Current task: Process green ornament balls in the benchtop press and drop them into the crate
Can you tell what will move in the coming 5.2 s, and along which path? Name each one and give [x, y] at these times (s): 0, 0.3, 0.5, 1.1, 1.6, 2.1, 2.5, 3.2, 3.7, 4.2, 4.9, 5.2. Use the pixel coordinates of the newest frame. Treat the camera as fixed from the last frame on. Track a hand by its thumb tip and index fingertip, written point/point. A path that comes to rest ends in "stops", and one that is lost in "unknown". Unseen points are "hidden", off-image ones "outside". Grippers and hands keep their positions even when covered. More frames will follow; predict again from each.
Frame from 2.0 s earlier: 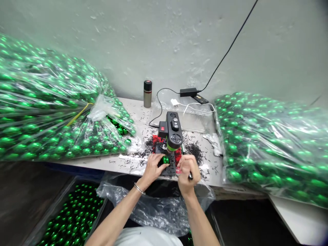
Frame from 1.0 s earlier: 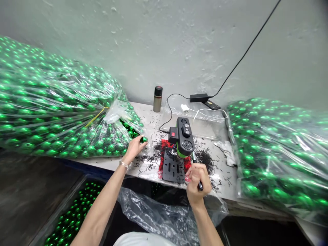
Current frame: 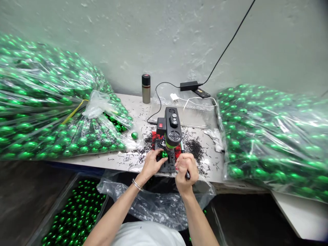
green ornament ball: [164, 154] [165, 155] [166, 155] [166, 156] [149, 195] hidden hidden hidden hidden hidden hidden hidden
green ornament ball: [134, 136] [134, 136] [134, 136] [134, 136] [134, 136] [133, 134] [157, 154] [166, 155] [166, 156] [165, 155] hidden hidden
left hand: [165, 158]/[164, 151] [166, 158]/[165, 151] [167, 158]/[165, 151] [167, 158]/[165, 151] [144, 162]/[146, 157] [138, 135]/[136, 133] [159, 153]/[156, 150] [167, 158]/[165, 151] [167, 159]/[166, 152] [167, 158]/[165, 152] [138, 141]/[136, 141] [141, 147]/[139, 140]
right hand: [182, 160]/[178, 170] [182, 163]/[177, 171] [179, 167]/[174, 172] [182, 165]/[177, 171] [184, 158]/[178, 167] [184, 159]/[178, 169] [183, 160]/[177, 170] [182, 162]/[177, 171] [180, 170]/[174, 173] [185, 161]/[179, 169] stops

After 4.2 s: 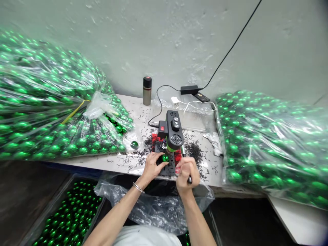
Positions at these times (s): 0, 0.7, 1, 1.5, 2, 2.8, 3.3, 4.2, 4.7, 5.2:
black press lever handle: [189, 177] [188, 178] [188, 176] [192, 164] stops
green ornament ball: [134, 145] [131, 145] [135, 147] [147, 171] [157, 182] hidden hidden hidden hidden hidden
green ornament ball: hidden hidden hidden [132, 140] [132, 140] [132, 140] [131, 139] [156, 152] [163, 158] [162, 156]
left hand: [166, 161]/[165, 155] [138, 143]/[136, 144] [140, 150]/[139, 142] [158, 173]/[155, 162] [157, 182]/[157, 166] [128, 149]/[130, 144] [136, 140]/[135, 135] [159, 154]/[157, 149] [164, 161]/[164, 154] [162, 160]/[162, 153]
right hand: [185, 165]/[180, 173] [184, 163]/[177, 172] [184, 164]/[178, 173] [175, 167]/[178, 159] [158, 183]/[165, 173] unknown

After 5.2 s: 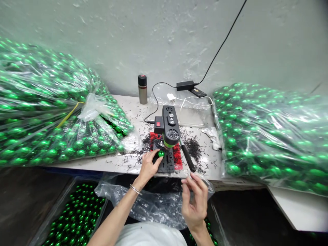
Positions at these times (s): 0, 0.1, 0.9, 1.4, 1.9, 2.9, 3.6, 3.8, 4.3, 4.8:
black press lever handle: [189, 159] [189, 159] [188, 162] [180, 171] [183, 169] [189, 163] [191, 166] [190, 167] [190, 166] [192, 159]
green ornament ball: hidden hidden hidden hidden hidden hidden [149, 154] [152, 156] [155, 161] [157, 166]
left hand: [161, 157]/[161, 150] [162, 157]/[161, 150] [165, 159]/[164, 152] [166, 159]/[165, 153] [166, 159]/[165, 152] [122, 130]/[122, 127] [148, 154]/[149, 150] [154, 159]/[153, 151] [160, 167]/[157, 156] [160, 171]/[160, 161]
right hand: [185, 187]/[188, 178] [185, 189]/[187, 180] [177, 156]/[179, 150] [178, 162]/[174, 166] unknown

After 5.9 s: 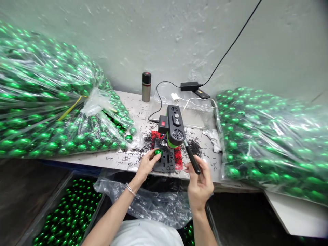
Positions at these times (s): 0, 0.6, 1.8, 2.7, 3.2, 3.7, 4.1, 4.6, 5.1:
black press lever handle: [193, 161] [191, 160] [190, 160] [190, 159] [191, 159] [193, 169] [193, 165] [193, 160] [193, 160]
green ornament ball: [158, 152] [164, 156] [164, 155] [165, 155] [164, 156] [165, 155] [161, 152] [152, 170] [156, 171]
left hand: [161, 154]/[160, 149] [165, 159]/[164, 152] [166, 158]/[164, 151] [165, 158]/[166, 151] [165, 158]/[165, 151] [166, 158]/[166, 151] [162, 157]/[161, 150] [150, 168]/[154, 164] [153, 173]/[156, 163]
right hand: [191, 167]/[194, 157] [189, 173]/[191, 163] [189, 176]/[190, 167] [191, 173]/[192, 163] [189, 172]/[193, 161] [185, 159]/[181, 164] [184, 158]/[183, 155] [155, 178]/[154, 166] [158, 175]/[158, 165]

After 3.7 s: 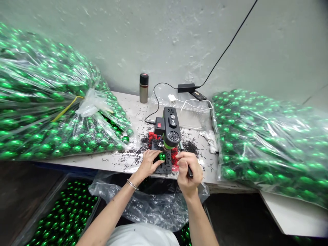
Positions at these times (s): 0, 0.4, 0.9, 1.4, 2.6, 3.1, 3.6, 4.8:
black press lever handle: [188, 170] [188, 167] [189, 161] [189, 161] [189, 161] [189, 161] [189, 161] [189, 164]
green ornament ball: [162, 156] [158, 153] [148, 172] [152, 173] [175, 191] hidden hidden hidden
green ornament ball: [125, 139] [125, 139] [125, 139] [125, 139] [125, 139] [128, 142] [131, 145] [160, 155]
left hand: [163, 160]/[163, 153] [159, 158]/[158, 151] [146, 169]/[150, 166] [149, 174]/[152, 165] [152, 183]/[155, 173] [129, 140]/[129, 139] [131, 143]/[134, 139] [161, 158]/[159, 152]
right hand: [181, 160]/[177, 165] [179, 160]/[178, 157] [151, 180]/[150, 168] [154, 177]/[154, 167] [168, 187]/[169, 177] [172, 176]/[175, 171] unknown

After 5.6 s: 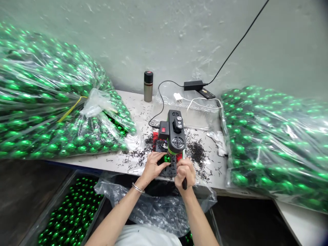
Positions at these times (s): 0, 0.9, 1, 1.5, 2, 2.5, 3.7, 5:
black press lever handle: [184, 180] [196, 176] [196, 177] [193, 177] [192, 178] [191, 178] [180, 178] [191, 178]
green ornament ball: [167, 158] [154, 195] [144, 215] hidden hidden hidden hidden hidden
green ornament ball: hidden hidden hidden [135, 130] [153, 156] [165, 157] [167, 159] hidden
left hand: [169, 162]/[168, 155] [162, 181]/[159, 165] [149, 163]/[149, 154] [137, 133]/[136, 130] [152, 154]/[151, 151] [166, 160]/[165, 153] [168, 162]/[167, 155] [136, 123]/[134, 120]
right hand: [183, 169]/[178, 173] [191, 157]/[185, 170] [189, 158]/[184, 171] [188, 160]/[183, 172] [187, 160]/[182, 171] [187, 162]/[181, 172] [180, 170]/[174, 173] [185, 162]/[182, 173]

